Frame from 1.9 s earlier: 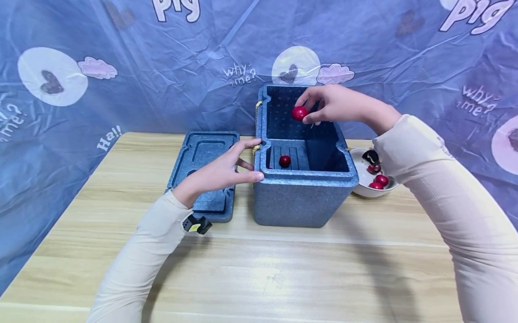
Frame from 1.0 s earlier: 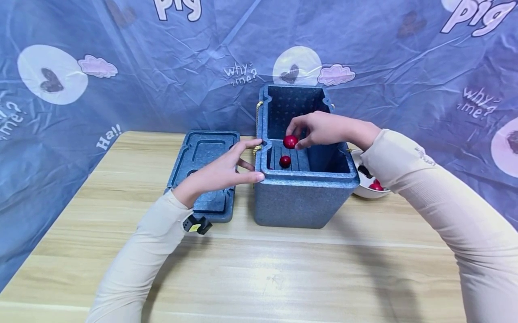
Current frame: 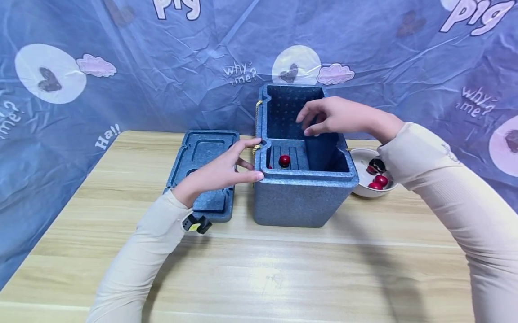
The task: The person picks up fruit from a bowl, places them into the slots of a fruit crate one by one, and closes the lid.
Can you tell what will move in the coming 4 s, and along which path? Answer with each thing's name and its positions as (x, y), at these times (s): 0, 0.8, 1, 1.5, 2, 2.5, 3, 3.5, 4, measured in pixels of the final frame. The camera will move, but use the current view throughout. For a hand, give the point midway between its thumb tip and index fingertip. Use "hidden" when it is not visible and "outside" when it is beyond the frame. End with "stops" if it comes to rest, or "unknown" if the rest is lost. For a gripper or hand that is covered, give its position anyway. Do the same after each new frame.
right hand: (308, 126) (374, 109) (382, 118) (391, 138) (385, 157) (382, 163) (381, 167) (376, 169) (369, 173)

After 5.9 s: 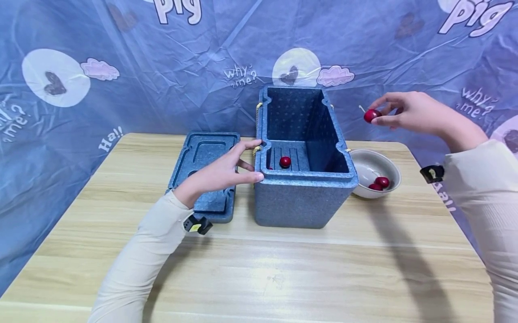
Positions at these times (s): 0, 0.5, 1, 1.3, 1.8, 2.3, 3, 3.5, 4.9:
dark red cherry with stem: (372, 116) (347, 110) (312, 112) (299, 122) (298, 138) (293, 155) (289, 168) stops
right hand: (378, 113) (352, 109) (316, 110) (305, 121) (305, 136) (300, 154) (312, 136) (357, 117) (379, 176)

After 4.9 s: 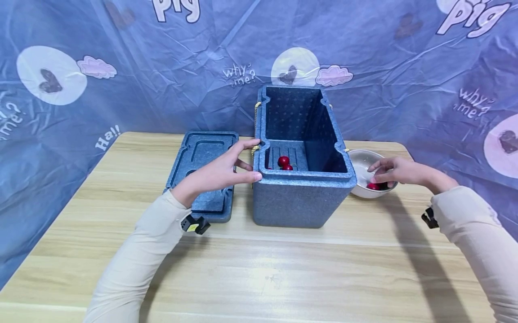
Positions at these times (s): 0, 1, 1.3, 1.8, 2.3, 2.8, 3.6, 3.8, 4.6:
bright red cherry with long stem: (373, 186) (372, 185) (372, 185) (372, 184) (378, 178) (390, 156) (384, 124) (370, 118) (318, 128)
right hand: (378, 176) (377, 186) (378, 187) (377, 185) (381, 176) (397, 152) (389, 120) (376, 113) (324, 123)

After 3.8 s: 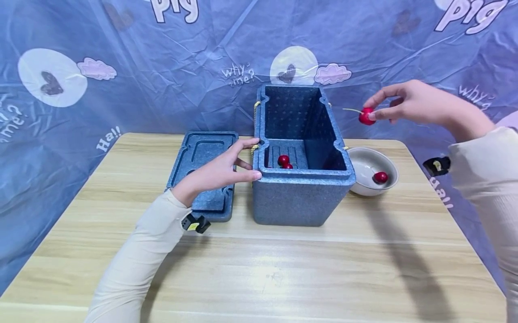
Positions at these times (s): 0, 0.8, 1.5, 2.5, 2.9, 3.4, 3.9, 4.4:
bright red cherry with long stem: (367, 116) (316, 127) (303, 140) hidden hidden hidden hidden hidden
right hand: (375, 111) (322, 122) (309, 136) (308, 137) (332, 115) (367, 119) (383, 143) (385, 159)

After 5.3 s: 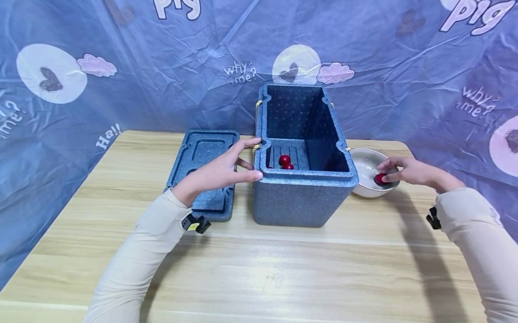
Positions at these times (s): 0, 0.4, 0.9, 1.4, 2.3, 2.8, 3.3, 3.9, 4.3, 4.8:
dark red cherry with stem: (381, 179) (380, 180) (379, 180) (379, 180) (381, 161) (376, 141) (368, 122) (345, 110) (324, 121) (316, 128)
right hand: (387, 175) (387, 178) (384, 182) (385, 181) (388, 161) (385, 140) (377, 121) (353, 109) (332, 119) (324, 125)

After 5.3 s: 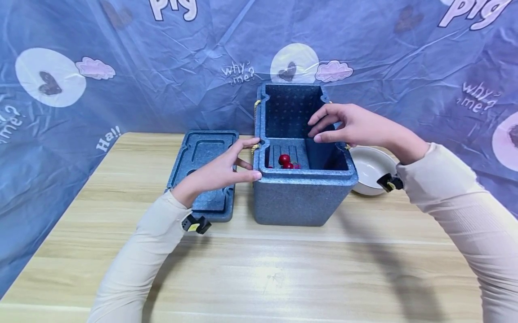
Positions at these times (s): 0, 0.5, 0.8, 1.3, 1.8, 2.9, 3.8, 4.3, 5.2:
left hand: (265, 155) (265, 155) (265, 155) (265, 155) (265, 155) (265, 155) (265, 155) (266, 153) (228, 137)
right hand: (318, 131) (330, 127) (350, 120) (373, 127) (379, 146) (370, 179) (372, 176) (378, 151) (370, 122)

